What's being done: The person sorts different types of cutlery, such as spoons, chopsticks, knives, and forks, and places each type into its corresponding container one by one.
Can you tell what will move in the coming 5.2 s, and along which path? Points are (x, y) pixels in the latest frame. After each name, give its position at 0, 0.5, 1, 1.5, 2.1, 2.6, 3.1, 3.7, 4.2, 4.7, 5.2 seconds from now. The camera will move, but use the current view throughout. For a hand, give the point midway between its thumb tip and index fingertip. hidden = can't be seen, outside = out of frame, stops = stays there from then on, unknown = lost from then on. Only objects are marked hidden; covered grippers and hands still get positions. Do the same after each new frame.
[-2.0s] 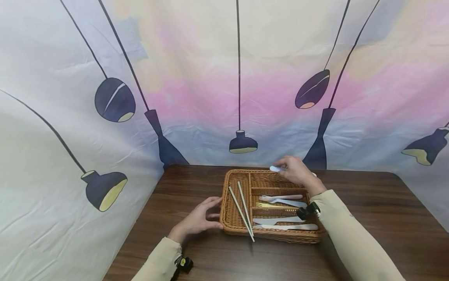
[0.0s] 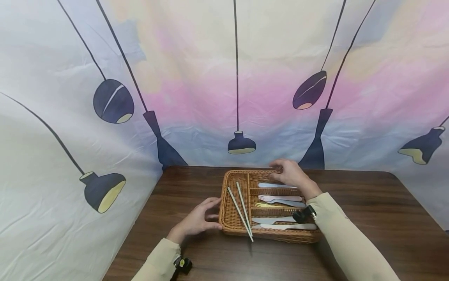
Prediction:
right hand: (264, 171) (272, 169) (282, 171) (292, 176) (306, 184) (316, 193) (321, 201) (324, 215) (320, 222) stops

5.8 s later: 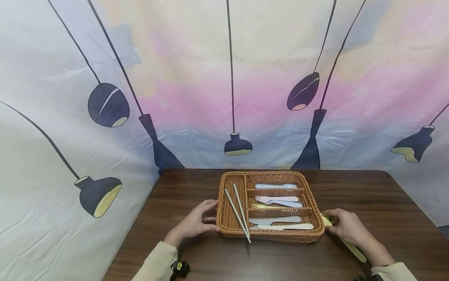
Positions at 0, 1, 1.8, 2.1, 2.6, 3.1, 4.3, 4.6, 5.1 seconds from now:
yellow plastic spoon: (342, 238) (343, 221) (327, 204) (320, 196) (304, 184) (287, 179) hidden hidden hidden
right hand: (320, 223) (323, 208) (306, 194) (301, 187) (285, 175) (266, 172) (274, 171) (281, 171) (297, 176)

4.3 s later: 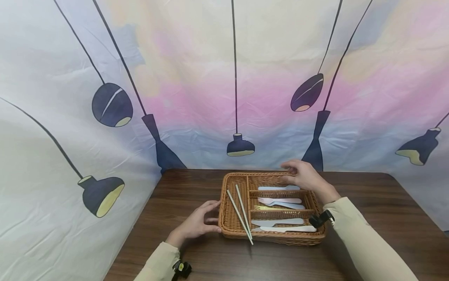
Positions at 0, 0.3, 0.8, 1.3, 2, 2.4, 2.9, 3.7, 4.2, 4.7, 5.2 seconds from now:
pale green plastic spoon: (369, 254) (369, 254) (369, 254) (369, 254) (369, 254) (369, 254) (369, 254) (372, 256) (363, 241) (347, 211) (321, 188)
right hand: (277, 172) (284, 172) (300, 178) (320, 188) (341, 211) (344, 221) (342, 229) (342, 234) (335, 222) (320, 196) (297, 176)

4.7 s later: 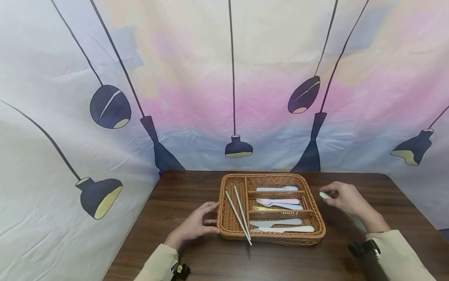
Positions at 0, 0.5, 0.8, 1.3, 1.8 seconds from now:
pale green plastic spoon: (344, 211) (319, 189) (302, 179) (285, 176) (273, 186)
right hand: (317, 196) (294, 177) (280, 173) (261, 172) (258, 174)

